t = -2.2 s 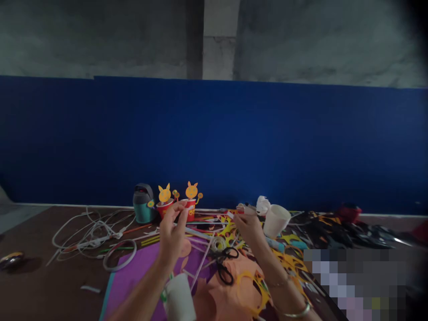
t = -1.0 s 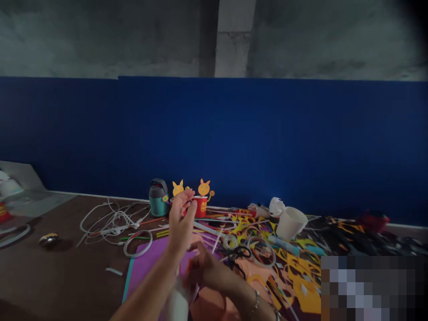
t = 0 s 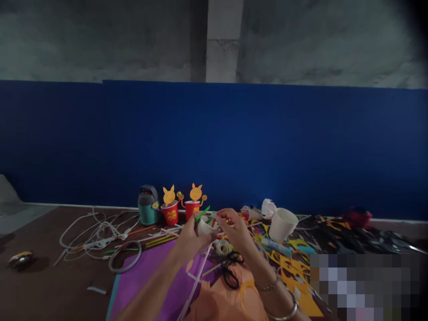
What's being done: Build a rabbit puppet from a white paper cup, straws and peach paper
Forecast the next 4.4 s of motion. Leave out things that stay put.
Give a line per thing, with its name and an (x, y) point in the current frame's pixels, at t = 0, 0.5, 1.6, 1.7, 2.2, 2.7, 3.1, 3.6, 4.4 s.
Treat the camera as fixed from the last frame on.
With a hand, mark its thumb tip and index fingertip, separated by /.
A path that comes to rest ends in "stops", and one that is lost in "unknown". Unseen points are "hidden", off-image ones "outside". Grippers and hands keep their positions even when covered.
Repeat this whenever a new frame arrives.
white paper cup with straws: (206, 229) (209, 232) (212, 235) (212, 234) (212, 232) (213, 234) (214, 234) (208, 231) (207, 227)
left hand: (218, 232)/(209, 215) (220, 240)/(214, 218) (224, 237)/(215, 217) (223, 234)/(212, 215) (226, 238)/(214, 218) (228, 239)/(215, 218) (225, 241)/(218, 219) (217, 234)/(209, 216) (210, 234)/(216, 220)
right hand: (218, 216)/(216, 220) (220, 215)/(221, 224) (227, 210)/(222, 207) (229, 209)/(225, 209) (222, 215)/(218, 219) (220, 215)/(217, 217) (223, 217)/(219, 221) (225, 212)/(223, 215) (218, 221)/(215, 227)

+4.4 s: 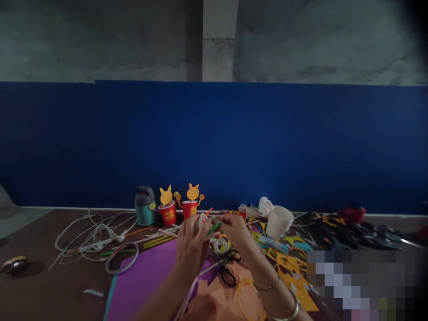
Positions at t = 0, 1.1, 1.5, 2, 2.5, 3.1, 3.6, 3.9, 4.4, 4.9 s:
white paper cup with straws: (204, 226) (206, 226) (206, 226) (208, 233) (187, 221) (187, 223) (202, 237) (209, 245) stops
round peach paper face: (181, 251) (181, 251) (181, 251) (181, 251) (181, 251) (181, 250) (223, 206) (217, 213) (218, 214) (219, 216)
left hand: (206, 234)/(212, 219) (208, 235)/(213, 220) (208, 235)/(213, 220) (215, 236)/(211, 219) (196, 215)/(187, 203) (197, 216)/(189, 203) (212, 231)/(204, 215) (219, 241)/(212, 223) stops
right hand: (214, 221)/(211, 226) (217, 223)/(214, 229) (217, 224)/(216, 231) (220, 220)/(218, 226) (213, 238)/(212, 239) (188, 252)/(191, 240) (229, 205)/(227, 205) (221, 209)/(219, 210) (222, 210)/(221, 211) (223, 212)/(222, 213)

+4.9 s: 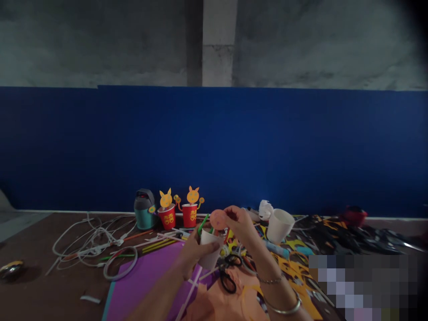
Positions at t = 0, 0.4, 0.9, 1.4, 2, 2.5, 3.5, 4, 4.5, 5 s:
white paper cup with straws: (209, 250) (209, 251) (210, 251) (210, 251) (211, 251) (212, 250) (214, 249) (212, 242) (212, 236) (203, 239)
round peach paper face: (219, 219) (219, 219) (219, 219) (218, 219) (218, 219) (218, 218) (220, 216) (212, 209) (210, 207) (195, 220)
left hand: (220, 244)/(213, 224) (220, 246)/(213, 226) (220, 245)/(215, 226) (221, 244)/(215, 226) (221, 245)/(215, 226) (222, 245)/(215, 223) (214, 237)/(210, 222) (209, 231)/(205, 221) (199, 222)/(197, 219) (202, 225)/(198, 221)
right hand: (223, 216)/(222, 216) (221, 216)/(222, 216) (221, 216)/(222, 215) (220, 217)/(221, 215) (216, 222)/(218, 214) (213, 222)/(214, 219) (216, 222)/(214, 221) (216, 219)/(211, 211) (211, 239)/(210, 221) (202, 251)/(200, 235)

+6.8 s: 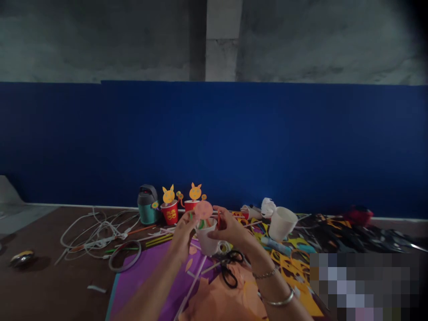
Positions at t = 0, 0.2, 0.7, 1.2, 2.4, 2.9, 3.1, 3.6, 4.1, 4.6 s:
white paper cup with straws: (208, 238) (198, 243) (171, 264) (170, 263) (169, 258) stops
round peach paper face: (203, 210) (198, 213) (183, 236) (182, 235) hidden hidden hidden (180, 234) stops
blue and white glue stick: (277, 245) (277, 245) (277, 245) (277, 245) (277, 245) (256, 237) (247, 233) (226, 225) (209, 224) (205, 231)
black-handled scissors: (228, 264) (228, 264) (228, 264) (228, 264) (228, 264) (228, 264) (228, 264) (228, 264) (225, 269) (230, 248)
small peach paper ears: (191, 258) (191, 258) (191, 258) hidden (205, 225) (205, 223) (205, 224) (210, 233) (215, 242) (213, 246)
left hand: (200, 216)/(201, 212) (198, 216)/(196, 220) (182, 237)/(185, 234) (181, 230)/(183, 228) (206, 225)/(204, 227) (204, 223)/(203, 228) (205, 224)/(203, 228) (221, 249)/(221, 250) (215, 239)/(217, 242) (213, 247)/(215, 249)
right hand: (208, 235)/(212, 208) (209, 236)/(208, 217) (219, 243)/(215, 242) unknown

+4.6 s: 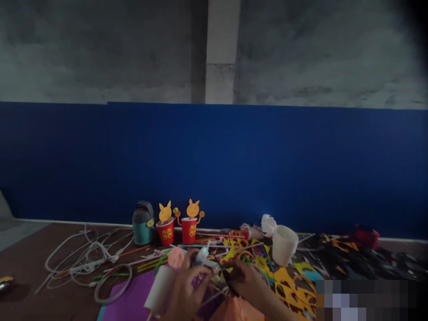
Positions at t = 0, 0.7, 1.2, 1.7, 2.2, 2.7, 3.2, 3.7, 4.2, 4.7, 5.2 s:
blue and white glue stick: (201, 257) (203, 266) (203, 266) (202, 265) (199, 263) (202, 267) (199, 264) (202, 263) (229, 262) (229, 284) (229, 273)
black-handled scissors: (228, 277) (222, 279) (224, 278) (240, 260) (272, 267) hidden hidden hidden hidden hidden hidden
small peach paper ears: (210, 276) (212, 290) (212, 289) (211, 287) (214, 286) (214, 285) (214, 284) (216, 283) (209, 274) (208, 276) (211, 273)
left hand: (211, 275)/(212, 277) (209, 289)/(208, 292) unknown
right hand: (230, 284)/(221, 270) (224, 291)/(216, 273) (224, 289)/(215, 278) (242, 269)/(233, 256) (277, 275)/(272, 271) (219, 291)/(216, 283) unknown

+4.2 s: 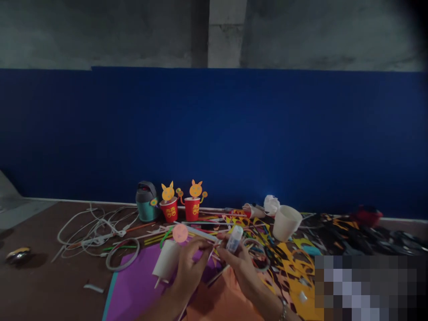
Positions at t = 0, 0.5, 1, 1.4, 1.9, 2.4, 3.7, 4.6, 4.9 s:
blue and white glue stick: (234, 239) (234, 260) (234, 248) (220, 246) (218, 243) (217, 244) stops
small peach paper ears: (213, 248) (212, 250) (215, 248) (202, 239) (203, 239) (204, 240) stops
left hand: (211, 247)/(213, 248) (209, 245)/(210, 251) (214, 248)/(214, 252) (201, 237)/(203, 237) (202, 240)/(205, 239) (205, 240)/(209, 241) (204, 244)/(209, 246) stops
right hand: (220, 249)/(220, 241) (220, 254)/(219, 253) (218, 249)/(218, 248) (217, 255)/(216, 247) (218, 250)/(214, 244) (219, 251)/(215, 243) stops

